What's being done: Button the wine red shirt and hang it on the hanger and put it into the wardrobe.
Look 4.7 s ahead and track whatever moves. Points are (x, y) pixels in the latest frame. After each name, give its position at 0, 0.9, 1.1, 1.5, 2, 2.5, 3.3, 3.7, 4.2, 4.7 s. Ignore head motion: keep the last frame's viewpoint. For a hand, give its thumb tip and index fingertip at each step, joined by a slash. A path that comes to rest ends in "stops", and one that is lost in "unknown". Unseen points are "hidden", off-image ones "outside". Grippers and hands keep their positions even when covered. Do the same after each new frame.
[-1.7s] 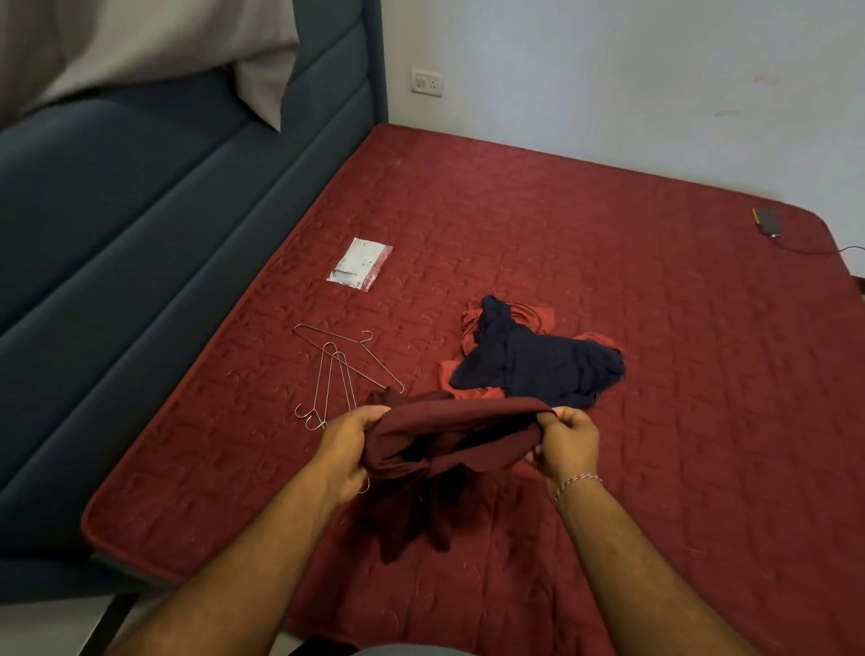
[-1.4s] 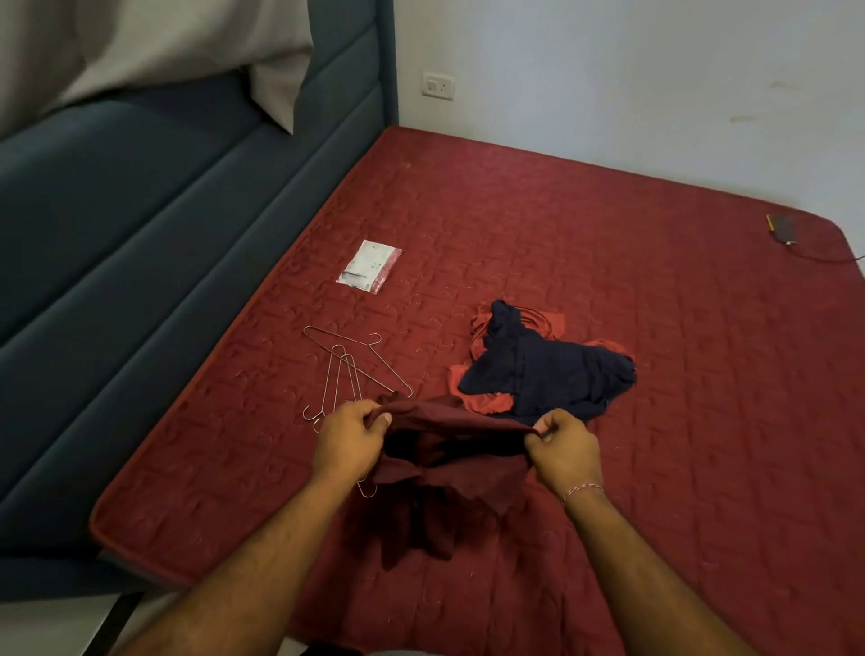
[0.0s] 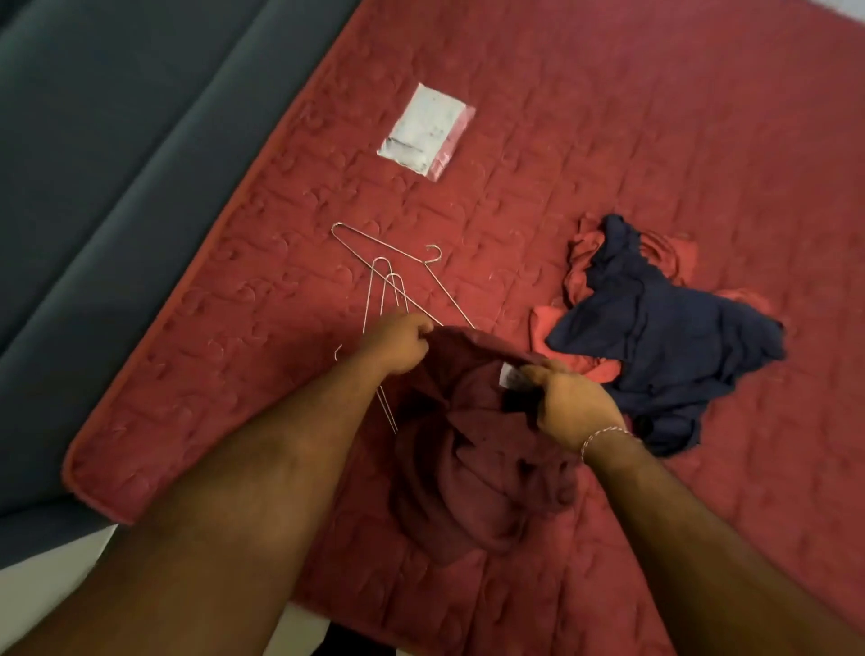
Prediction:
wine red shirt: (476, 446) (487, 441) (492, 445) (571, 536) outside (781, 629) outside outside outside outside
wire hanger: (411, 273) (399, 264) (422, 332) (588, 391) (718, 403) outside outside outside outside outside
left hand: (416, 345)/(429, 333) (377, 291)/(377, 242) (389, 336)/(414, 287) (537, 411)/(576, 346) (656, 438)/(688, 364) (708, 437)/(589, 369) (646, 415)/(686, 411) (608, 436)/(680, 406) outside outside
right hand: (542, 407)/(514, 371) (561, 427)/(553, 375) (576, 422)/(568, 356) (717, 481)/(677, 373) outside outside outside outside outside outside

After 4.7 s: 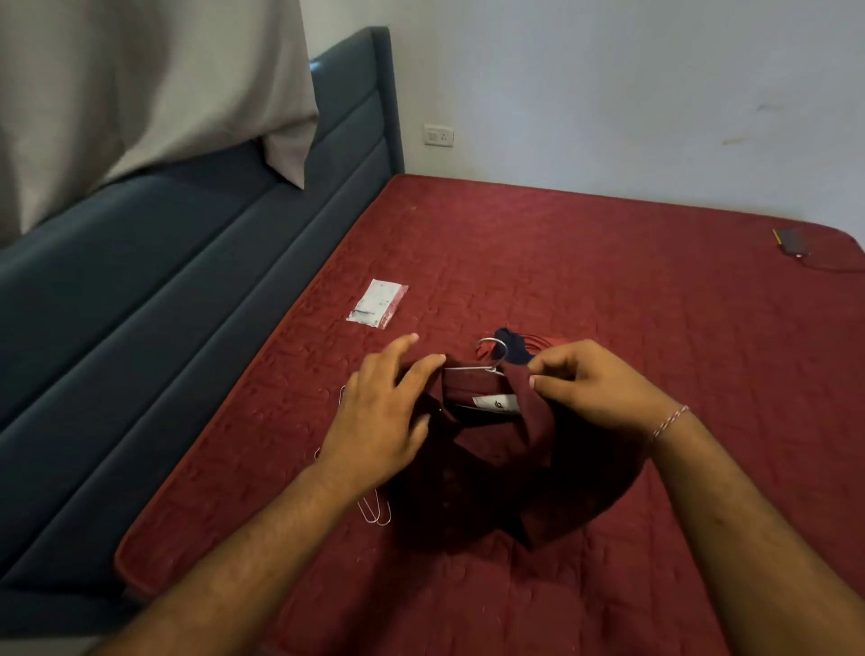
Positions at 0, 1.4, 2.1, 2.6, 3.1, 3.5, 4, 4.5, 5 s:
wine red shirt: (503, 463) (401, 463) (357, 451) (355, 440) (360, 444) (361, 447) (354, 452) (348, 460) (340, 457)
wire hanger: (484, 381) (389, 373) (372, 359) (381, 355) (393, 352) (397, 355) (386, 357) (387, 370) (381, 364)
left hand: (421, 421)/(436, 357) (380, 408)/(378, 424) (373, 395)/(378, 401) (367, 391)/(357, 407) (382, 392)/(384, 391) (386, 396)/(387, 395) (377, 401)/(373, 400) (368, 409)/(370, 412) (373, 403)/(368, 395)
right hand: (528, 380)/(524, 393) (434, 414)/(444, 413) (375, 404)/(379, 397) (377, 400)/(366, 394) (389, 399)/(389, 403) (392, 407)/(392, 408) (380, 408)/(379, 408) (373, 419)/(369, 426) (370, 413)/(369, 427)

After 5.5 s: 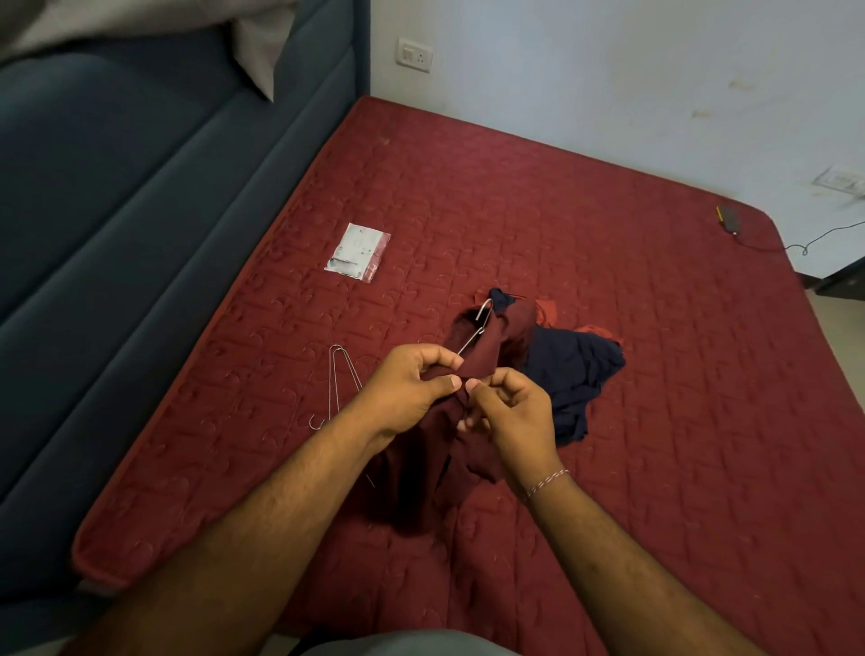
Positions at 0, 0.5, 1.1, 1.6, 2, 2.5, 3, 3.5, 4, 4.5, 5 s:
wine red shirt: (439, 440) (439, 441) (464, 432) (509, 447) (546, 465) (568, 505) (480, 511) hidden hidden hidden hidden
wire hanger: (478, 334) (481, 334) (515, 348) (568, 365) (601, 385) (596, 429) (510, 422) hidden hidden hidden hidden
left hand: (456, 383)/(466, 368) (458, 387)/(469, 373) (458, 368)/(473, 362) (495, 385)/(505, 376) (548, 400)/(502, 416) (565, 392)/(533, 415) (408, 439)/(350, 471) unknown
right hand: (472, 385)/(478, 395) (461, 396)/(466, 394) (520, 320)/(513, 323) (567, 318)/(565, 361) (602, 348)/(628, 379) (627, 412)/(601, 418) (519, 361)/(494, 381) unknown

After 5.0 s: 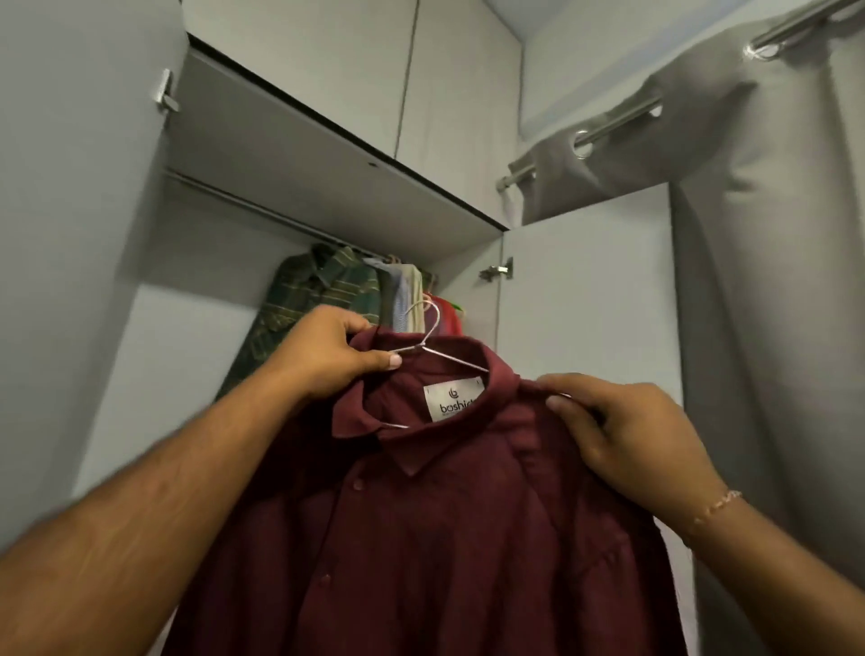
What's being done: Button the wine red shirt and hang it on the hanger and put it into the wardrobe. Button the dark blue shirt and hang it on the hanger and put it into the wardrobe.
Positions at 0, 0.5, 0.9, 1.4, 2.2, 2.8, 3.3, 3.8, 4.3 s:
wine red shirt: (432, 527) (298, 415) (297, 375) (300, 350) (293, 374) (289, 534) hidden hidden hidden
wire hanger: (422, 365) (296, 280) (319, 264) (323, 252) hidden hidden hidden hidden hidden
left hand: (400, 367)/(387, 363) (261, 286)/(257, 296) (307, 311)/(299, 313) (293, 304)/(283, 304) (271, 320)/(266, 306) outside unknown
right hand: (549, 395)/(535, 385) (354, 297)/(355, 290) (350, 278)/(352, 278) (341, 267)/(343, 267) (318, 285)/(323, 264) outside unknown

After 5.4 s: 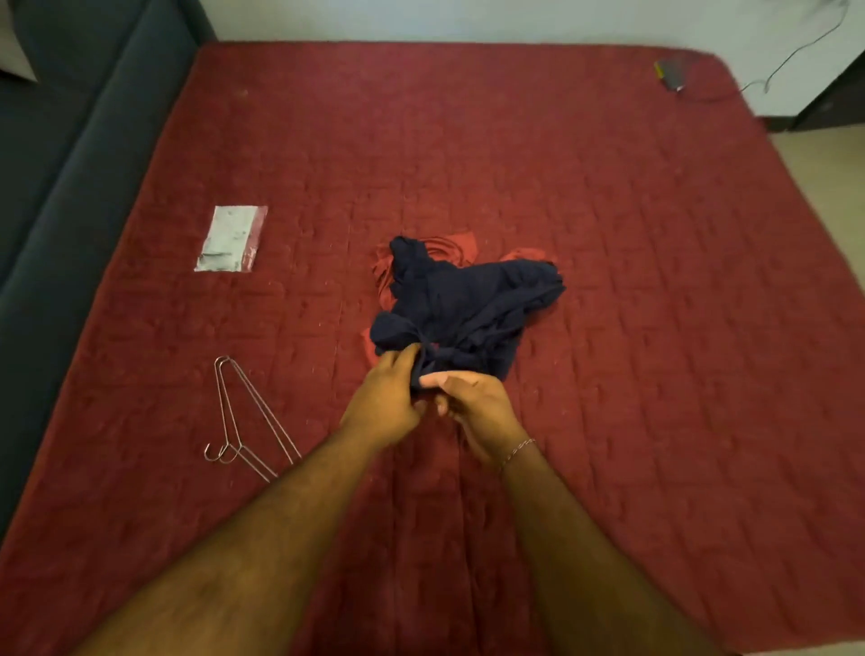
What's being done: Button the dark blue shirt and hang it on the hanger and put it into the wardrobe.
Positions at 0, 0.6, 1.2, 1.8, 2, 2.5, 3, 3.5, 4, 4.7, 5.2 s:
dark blue shirt: (462, 308) (423, 265) (352, 309) (343, 368) (368, 368) (345, 397) (381, 362) (354, 394) (372, 382) (370, 382) (366, 338)
left hand: (423, 404)/(417, 350) (269, 275)/(255, 285) (134, 226)/(184, 269) (171, 320)/(227, 341) (267, 411)/(260, 301) (252, 259)/(289, 265) (237, 342)/(231, 357) (273, 195)/(274, 202) (240, 377)/(229, 371) (132, 381)/(139, 351) (60, 236)/(19, 127)
right hand: (440, 380)/(422, 381) (382, 324)/(389, 329) (159, 332)/(209, 225) (343, 269)/(336, 255) (382, 280)/(373, 262) (280, 321)/(274, 269) (438, 200)/(422, 195) (290, 262)/(273, 208) (339, 179)/(380, 225) (469, 233)/(496, 239) (543, 138)/(565, 170)

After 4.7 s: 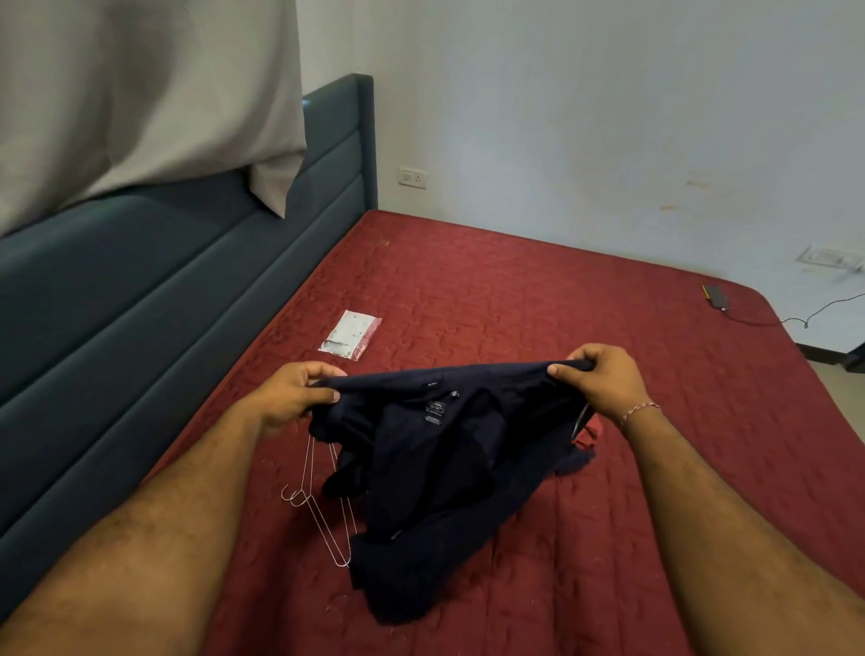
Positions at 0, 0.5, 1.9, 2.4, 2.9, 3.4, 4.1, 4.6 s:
dark blue shirt: (439, 467) (453, 429) (385, 419) (379, 500) (320, 490) (282, 494) (278, 477) (264, 465)
left hand: (334, 402)/(346, 386) (376, 321)/(379, 277) (341, 281)/(326, 303) (315, 437)/(328, 432) (262, 428)/(274, 409) (207, 451)/(221, 443) (243, 469)/(258, 453) (267, 482)/(282, 477)
right hand: (553, 370)/(569, 377) (605, 330)/(616, 349) (558, 355)/(553, 322) (486, 487)/(492, 470) (415, 497)/(417, 491) (376, 498)/(376, 502) (316, 484)/(307, 484) (288, 464)/(289, 467)

